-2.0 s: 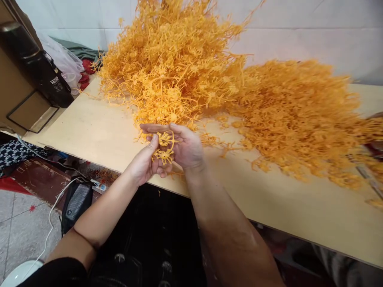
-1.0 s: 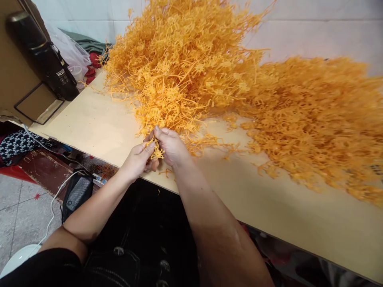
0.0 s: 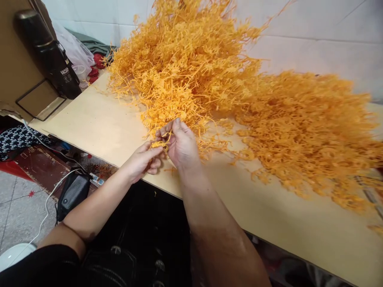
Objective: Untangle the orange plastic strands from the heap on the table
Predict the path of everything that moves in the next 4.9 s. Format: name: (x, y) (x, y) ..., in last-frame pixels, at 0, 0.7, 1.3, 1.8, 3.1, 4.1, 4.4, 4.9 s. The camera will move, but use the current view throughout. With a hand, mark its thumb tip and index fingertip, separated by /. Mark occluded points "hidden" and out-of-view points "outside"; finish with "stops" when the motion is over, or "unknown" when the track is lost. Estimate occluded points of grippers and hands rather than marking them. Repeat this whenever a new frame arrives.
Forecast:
small orange plastic sprig bunch: (159, 143) (161, 163) hidden hidden hidden hidden hidden hidden
left hand: (166, 148)/(160, 146) (172, 172)/(166, 178) outside (241, 98)/(240, 98) (168, 144)/(171, 141) (142, 121)/(147, 131) (161, 105)/(151, 124) (170, 150)/(160, 160)
right hand: (176, 115)/(170, 131) (167, 119)/(168, 132) (157, 124)/(159, 134) (157, 126)/(157, 132) (174, 114)/(168, 121) (171, 123)/(173, 126) (166, 125)/(166, 128) (167, 122)/(165, 120)

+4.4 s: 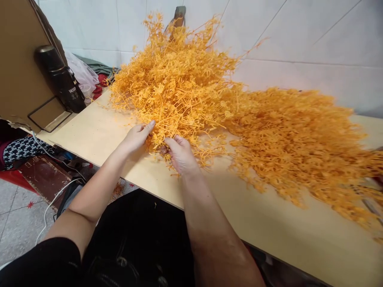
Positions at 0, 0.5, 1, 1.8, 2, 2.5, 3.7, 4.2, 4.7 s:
small orange plastic sprig bunch: hidden hidden (172, 179) (110, 145) (107, 152) (127, 168) (139, 172) (148, 164) (145, 161)
left hand: (157, 119)/(150, 135) (167, 159)/(158, 169) (181, 195)/(166, 205) (100, 144)/(93, 162) (104, 152)/(95, 170) (125, 170)/(118, 187) (133, 178)/(140, 176) (150, 155)/(147, 163) (146, 152)/(144, 164)
right hand: (162, 136)/(164, 139) (164, 133)/(162, 132) (167, 133)/(167, 137) (174, 129)/(175, 133) (176, 128)/(178, 133) (166, 162)/(183, 153) (153, 139)/(150, 145) (148, 142)/(148, 149) (152, 141)/(151, 148)

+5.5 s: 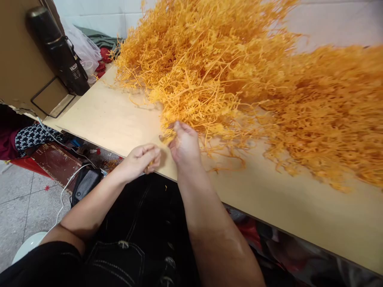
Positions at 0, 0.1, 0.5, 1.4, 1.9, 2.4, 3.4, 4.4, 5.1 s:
small orange plastic sprig bunch: (152, 162) (147, 177) (152, 150) (147, 147) (159, 146) (140, 180) (151, 143) (157, 127) (112, 90)
thin orange plastic stem: hidden hidden hidden hidden hidden hidden (166, 147) (178, 162) (175, 172)
left hand: (166, 153)/(155, 164) (161, 158)/(151, 170) (161, 133)/(159, 139) (152, 140)/(156, 141) (172, 153)/(164, 150) (157, 171)/(141, 178) (162, 142)/(158, 144) (169, 119)/(163, 132) (125, 76)/(117, 96)
right hand: (173, 116)/(172, 127) (175, 114)/(174, 126) (165, 122)/(165, 128) (168, 120)/(168, 131) (174, 117)/(173, 131) (177, 114)/(176, 127) (166, 122)/(167, 140) (165, 134)/(174, 151) (167, 142)/(164, 154)

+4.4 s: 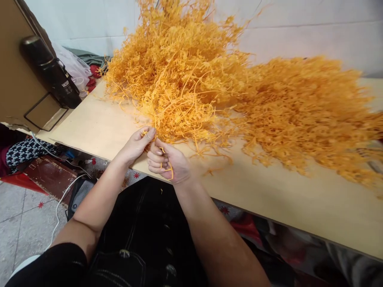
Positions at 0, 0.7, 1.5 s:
small orange plastic sprig bunch: (145, 134) (103, 105) hidden
thin orange plastic stem: (167, 164) (164, 173) hidden
left hand: (154, 127)/(152, 138) (113, 94)/(108, 109) (382, 103)/(364, 108)
right hand: (153, 140)/(162, 155) (155, 147)/(154, 158) (205, 176)/(192, 181)

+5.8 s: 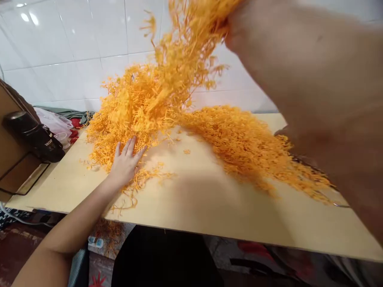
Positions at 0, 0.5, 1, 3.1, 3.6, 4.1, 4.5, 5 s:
tangled heap of orange plastic strands: (144, 96) (140, 103) (143, 109) (133, 114) (134, 120) (138, 124) stops
left hand: (139, 166)/(146, 147) (141, 150)/(140, 146) (137, 128)/(132, 129) (114, 123)/(119, 123) (122, 132)/(126, 129) (162, 155)/(160, 143) (170, 171)/(160, 148) (164, 154)/(154, 150)

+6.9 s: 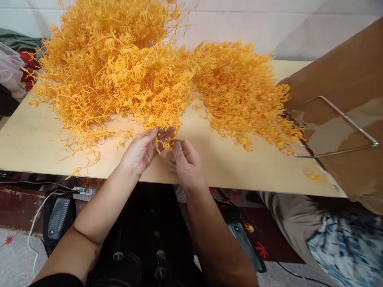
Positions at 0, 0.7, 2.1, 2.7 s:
small orange plastic sprig bunch: (167, 144) (175, 163) hidden hidden
left hand: (159, 128)/(167, 128) (170, 139)/(170, 144) (173, 141)/(173, 145) (159, 131)/(160, 134)
right hand: (171, 144)/(170, 148) (170, 166)/(170, 173) (165, 158)/(163, 162) (147, 215)/(151, 225)

